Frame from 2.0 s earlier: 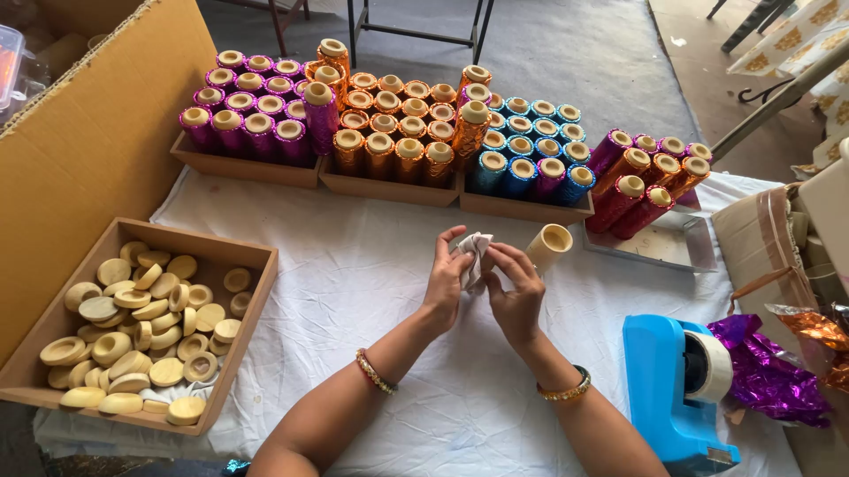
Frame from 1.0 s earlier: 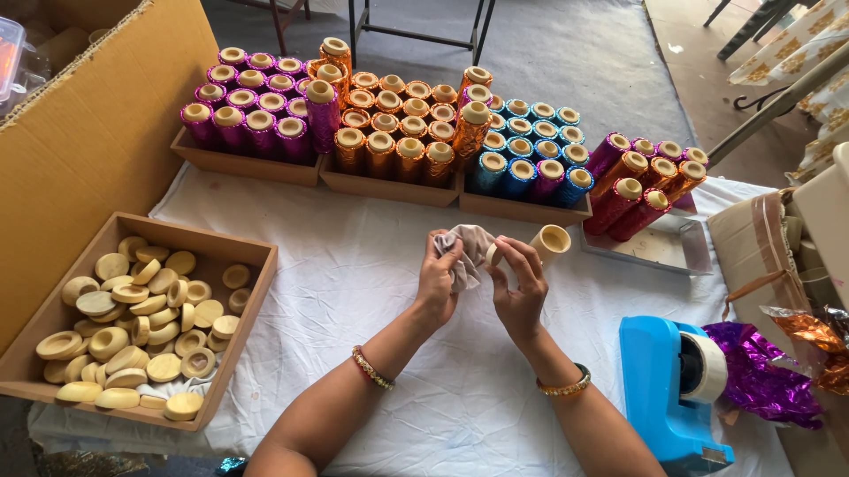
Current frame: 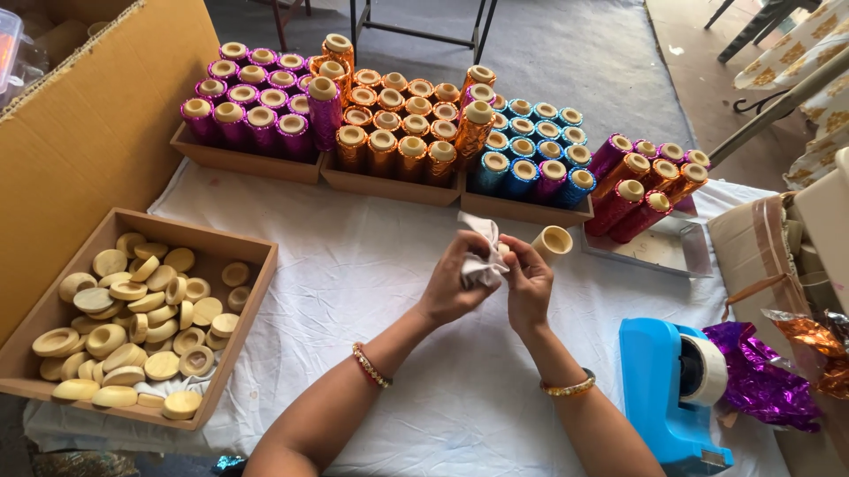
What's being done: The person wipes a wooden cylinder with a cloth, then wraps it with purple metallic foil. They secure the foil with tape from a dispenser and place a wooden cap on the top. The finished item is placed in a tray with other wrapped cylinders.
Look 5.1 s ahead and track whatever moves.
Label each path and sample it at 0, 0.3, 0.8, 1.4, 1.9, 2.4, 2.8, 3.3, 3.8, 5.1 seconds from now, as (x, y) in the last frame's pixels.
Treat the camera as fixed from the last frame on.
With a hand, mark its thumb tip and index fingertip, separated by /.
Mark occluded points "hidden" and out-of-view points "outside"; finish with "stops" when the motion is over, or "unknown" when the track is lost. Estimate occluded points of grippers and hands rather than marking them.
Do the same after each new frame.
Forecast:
white wiping cloth: (482, 258) (486, 250) (474, 255) (473, 261) (470, 263) (463, 271) stops
round wooden cap: (503, 252) (503, 251) (494, 253) (493, 259) (490, 257) stops
left hand: (496, 282)/(484, 250) (497, 266)/(496, 254) (482, 266)/(484, 255) (482, 266)/(487, 258) (486, 269)/(483, 258) (478, 251)/(486, 256) (482, 259)/(481, 260) stops
right hand: (510, 253)/(504, 238) (500, 261)/(507, 243) (494, 262)/(496, 242) (489, 268)/(493, 247) (495, 260)/(492, 248) (484, 269)/(492, 242) (487, 262)/(482, 255) (488, 266)/(496, 242) (480, 269)/(500, 236) (485, 268)/(488, 246)

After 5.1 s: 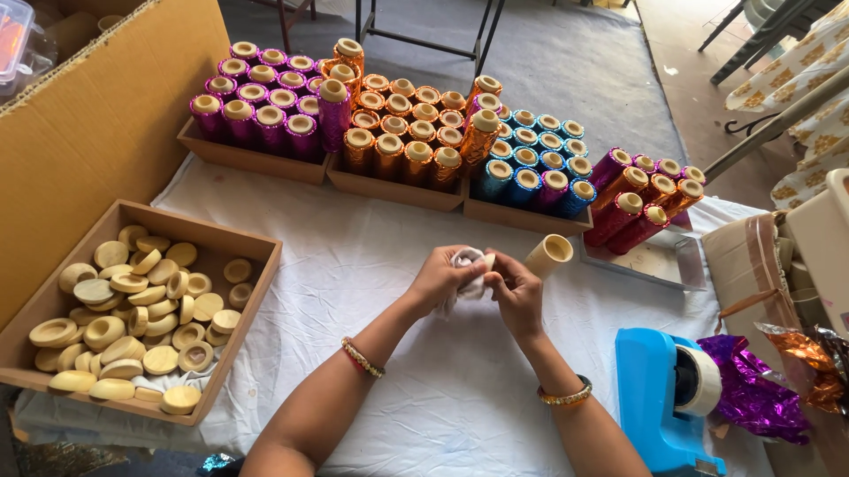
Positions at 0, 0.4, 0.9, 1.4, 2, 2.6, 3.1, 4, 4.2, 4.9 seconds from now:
white wiping cloth: (466, 272) (468, 272) (463, 276) (462, 276) (489, 255) (467, 265) (490, 259) (487, 297) stops
round wooden cap: (488, 262) (492, 260) (487, 263) (487, 263) (506, 259) (498, 256) (497, 255) (494, 254) (495, 260) (489, 263)
left hand: (484, 264)/(486, 266) (484, 262)/(489, 261) (479, 259)/(483, 263) (479, 258)/(483, 262) (475, 269)/(494, 261) (469, 245)/(478, 244) (485, 256)/(495, 242) (481, 256)/(495, 238) (482, 253)/(495, 234) (470, 250)/(490, 238)
right hand: (486, 274)/(489, 252) (486, 269)/(494, 245) (484, 274)/(486, 247) (480, 273)/(487, 243) (520, 252)/(498, 266) (496, 266)/(501, 241) (479, 279)/(484, 262) (485, 269)/(496, 244) (488, 271)/(496, 247) (487, 277)/(492, 253)

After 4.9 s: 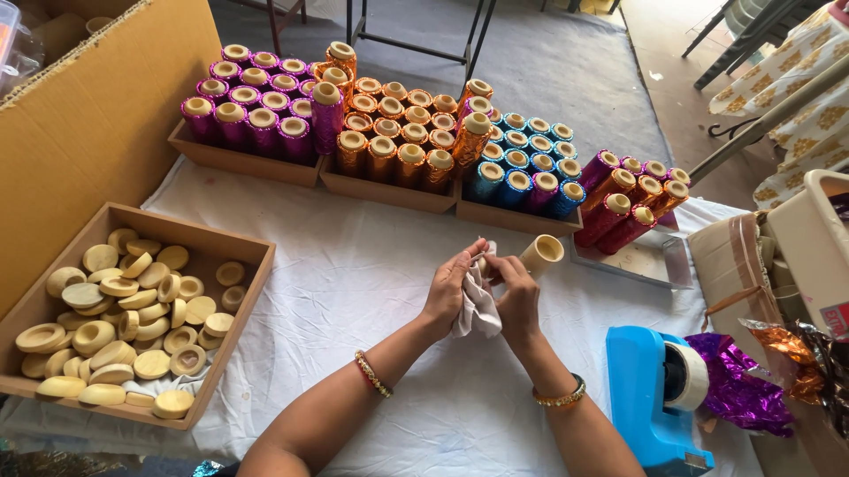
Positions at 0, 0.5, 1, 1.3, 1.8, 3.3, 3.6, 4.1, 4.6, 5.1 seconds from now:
white wiping cloth: (476, 301) (474, 306) (451, 282) (459, 288) (483, 287) (487, 300) (460, 284) (486, 301) (490, 297) (448, 257)
round wooden cap: (483, 266) (477, 267) (470, 269) (460, 273) hidden hidden hidden hidden (484, 260) (480, 283)
left hand: (464, 253)/(484, 242) (473, 255)/(496, 254) (434, 234)/(465, 237) (445, 241)/(479, 247) (484, 271)/(482, 236) (485, 265)/(489, 245) (460, 249)/(491, 259) (482, 264)/(490, 247) (487, 269)/(488, 245) (441, 232)/(421, 214)
right hand: (481, 280)/(486, 256) (477, 274)/(484, 256) (468, 283)/(475, 262) (461, 291)/(462, 283) (477, 282)/(479, 267) (473, 283)/(476, 269) (465, 293)/(464, 279) (469, 287)/(474, 274) (482, 278)/(491, 256) (471, 297)/(488, 272)

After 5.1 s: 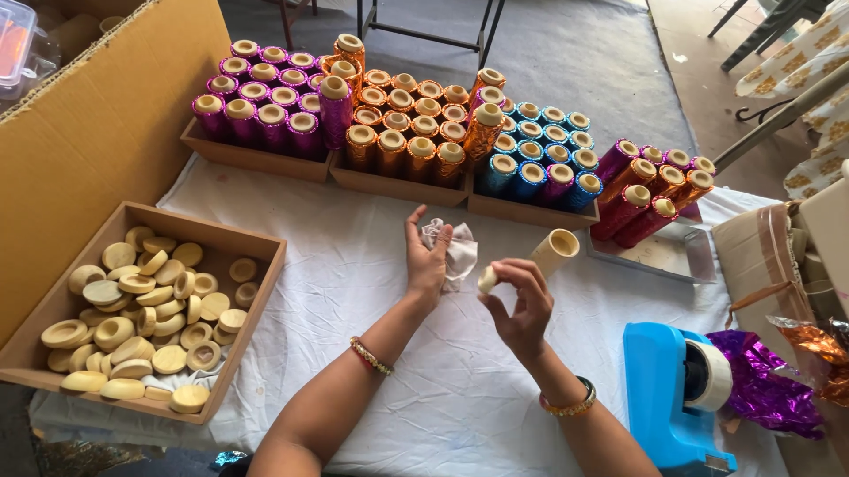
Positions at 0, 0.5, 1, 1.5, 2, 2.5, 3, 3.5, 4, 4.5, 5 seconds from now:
white wiping cloth: (455, 252) (480, 260) (475, 258) (464, 278) (484, 274) (453, 249) (479, 267) (491, 249) (488, 259) (486, 261) (461, 271)
left hand: (447, 226)/(428, 208) (489, 263)/(489, 235) (472, 248)/(492, 247) (460, 246)/(484, 260) (486, 259)/(496, 247) (447, 226)/(459, 215) (474, 263)/(478, 226) (483, 272)/(496, 246) (484, 258)/(495, 248) (486, 266)/(488, 244) (455, 251)/(469, 263)
right hand: (477, 292)/(494, 267) (491, 273)/(495, 250) (491, 271)/(494, 249) (466, 290)/(463, 275) (480, 279)/(490, 254) (478, 278)/(487, 252) (491, 279)/(495, 258) (489, 276)/(495, 254) (478, 290)/(480, 270) (489, 275)/(493, 251) (471, 295)/(481, 269)

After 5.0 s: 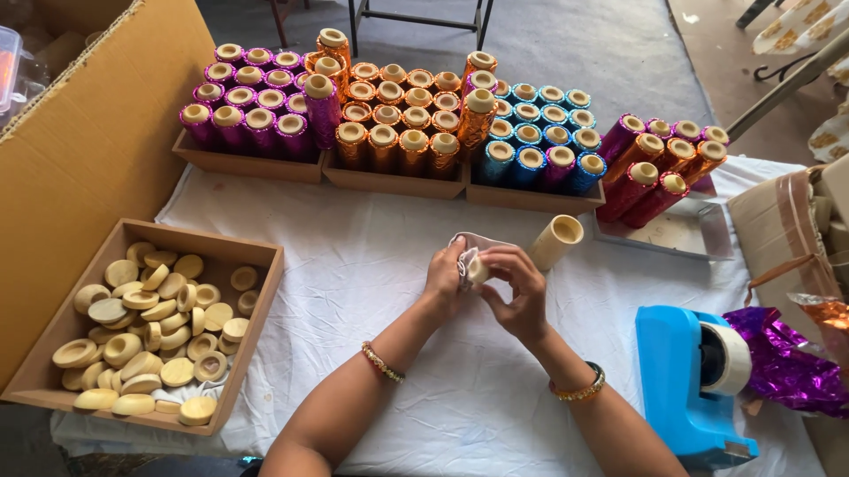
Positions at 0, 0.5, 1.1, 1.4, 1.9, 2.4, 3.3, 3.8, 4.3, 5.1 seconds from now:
white wiping cloth: (467, 258) (476, 263) (474, 268) (479, 259) (462, 272) (474, 249) (471, 268) (475, 274) (453, 251) (470, 253)
round wooden cap: (478, 270) (495, 254) (501, 250) (499, 249) (496, 246) (492, 250) (484, 257) (497, 243) (487, 258) hidden
left hand: (459, 238)/(475, 250) (471, 246)/(487, 248) (470, 247)/(486, 249) (465, 234)/(500, 237) (451, 225)/(469, 241) (471, 240)/(486, 232) (464, 239)/(490, 229) (467, 244)/(489, 240) (434, 225)/(444, 220) (463, 236)/(479, 239)
right hand: (474, 285)/(482, 258) (497, 267)/(495, 241) (499, 265)/(503, 241) (475, 289)/(471, 261) (493, 259)/(499, 237) (483, 273)/(489, 247) (486, 273)/(493, 248) (496, 260)/(501, 237) (481, 272)/(490, 249) (473, 276)/(476, 250)

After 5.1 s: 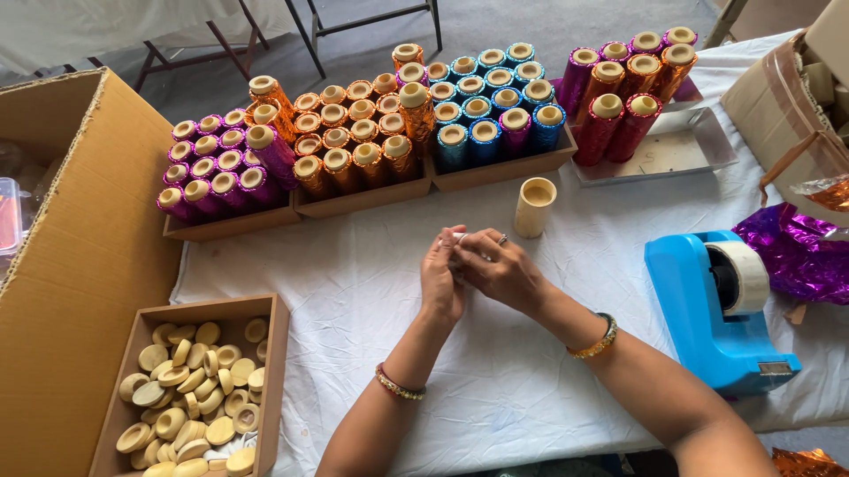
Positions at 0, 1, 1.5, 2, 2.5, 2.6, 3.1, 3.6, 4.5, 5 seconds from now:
white wiping cloth: (456, 246) (464, 248) (458, 240) (455, 239) (471, 254) (466, 254) (469, 255) (458, 261) (466, 256) (469, 238)
left hand: (443, 233)/(462, 230) (451, 232)/(450, 225) (458, 232)/(451, 220) (454, 232)/(452, 228) (479, 241)/(479, 241) (479, 241)/(476, 240) (474, 239)/(477, 241) (454, 226)/(469, 232) (476, 238)/(478, 240) (471, 248)/(472, 232)
right hand: (460, 270)/(451, 246) (478, 243)/(479, 216) (467, 258)/(466, 232) (479, 239)/(481, 213) (486, 237)/(483, 221) (486, 232)/(477, 227) (483, 237)/(478, 218) (468, 256)/(463, 225) (483, 230)/(478, 223) (484, 235)/(477, 219)

